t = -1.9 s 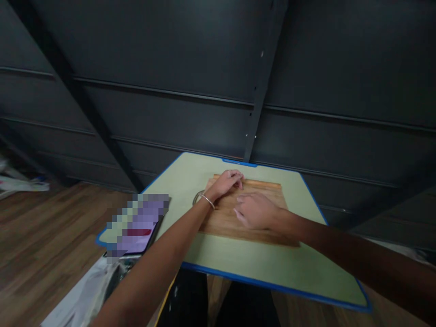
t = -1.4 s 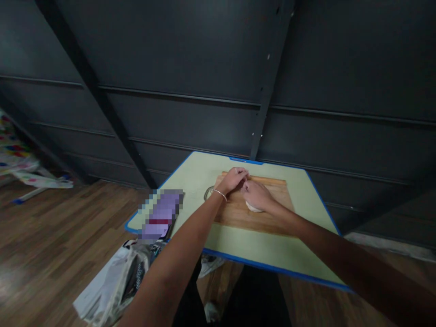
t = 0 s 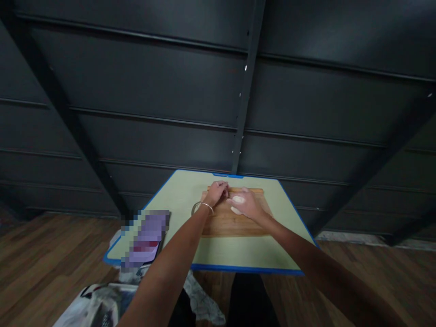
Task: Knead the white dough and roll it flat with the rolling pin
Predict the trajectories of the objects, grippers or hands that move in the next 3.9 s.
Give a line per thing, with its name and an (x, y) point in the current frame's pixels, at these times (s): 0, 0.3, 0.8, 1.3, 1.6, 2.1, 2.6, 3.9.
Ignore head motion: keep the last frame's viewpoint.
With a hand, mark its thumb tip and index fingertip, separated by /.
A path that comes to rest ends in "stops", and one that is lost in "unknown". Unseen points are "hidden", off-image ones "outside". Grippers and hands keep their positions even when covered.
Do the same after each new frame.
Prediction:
white dough: (237, 203) (243, 213) (241, 215) (239, 206) (246, 207) (240, 206) (238, 205) (231, 213)
right hand: (227, 195)/(234, 202) (241, 210)/(239, 211) (233, 211)/(239, 218) (232, 191)/(239, 196) (245, 204)/(240, 205) (236, 199)/(239, 209) (232, 199)/(236, 207) (225, 198)/(226, 205)

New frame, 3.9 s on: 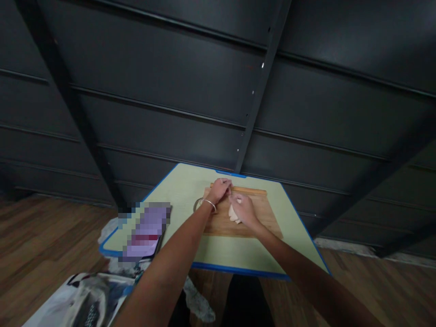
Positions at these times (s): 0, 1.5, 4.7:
white dough: (234, 213) (237, 208) (247, 218)
right hand: (228, 197)/(228, 205) (228, 191)/(234, 200) (241, 223)/(248, 215)

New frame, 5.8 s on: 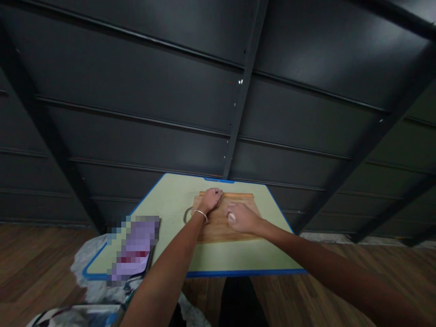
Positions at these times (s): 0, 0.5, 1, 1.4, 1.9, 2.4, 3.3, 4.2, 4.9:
white dough: (232, 218) (235, 217) (234, 220) (233, 222) (234, 219) (232, 215) (235, 226) hidden (226, 214)

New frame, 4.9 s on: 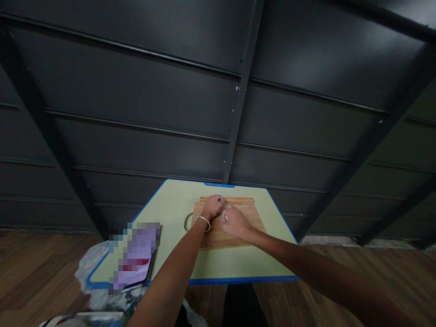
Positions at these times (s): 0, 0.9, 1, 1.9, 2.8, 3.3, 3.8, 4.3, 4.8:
white dough: (226, 219) (226, 230) (234, 229) (229, 224) (234, 221) (233, 221) (231, 223) (230, 224) (225, 220)
right hand: (224, 217)/(219, 217) (220, 232)/(224, 238) (224, 235)/(229, 237) (223, 233)/(223, 215) (228, 218)/(229, 219) (230, 220)/(227, 223) unknown

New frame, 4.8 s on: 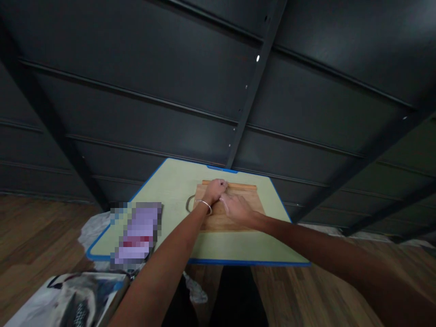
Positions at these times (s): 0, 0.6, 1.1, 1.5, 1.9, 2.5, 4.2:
white dough: (227, 205) (232, 217) (230, 213) (243, 211) (240, 209) (238, 209) (230, 211)
right hand: (224, 202)/(221, 202) (226, 216)/(226, 219) (226, 227)/(220, 206) (241, 224)/(238, 206) (235, 219)/(235, 203) (236, 207)/(231, 209) (226, 204)/(222, 201)

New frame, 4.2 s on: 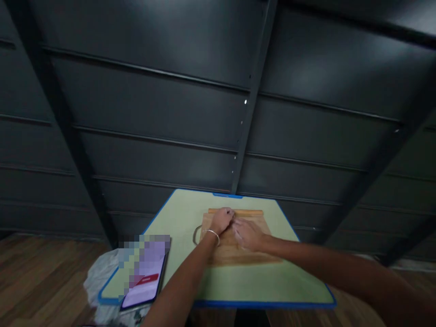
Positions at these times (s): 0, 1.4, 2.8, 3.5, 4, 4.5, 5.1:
white dough: (239, 238) (251, 232) (242, 242) (252, 237) (249, 233) (244, 231) (250, 237)
right hand: (234, 230)/(230, 227) (245, 229)/(245, 235) (239, 237)/(239, 233) (247, 242)/(247, 232) (245, 232)/(241, 234) (239, 232)/(242, 237) (241, 244)/(243, 238)

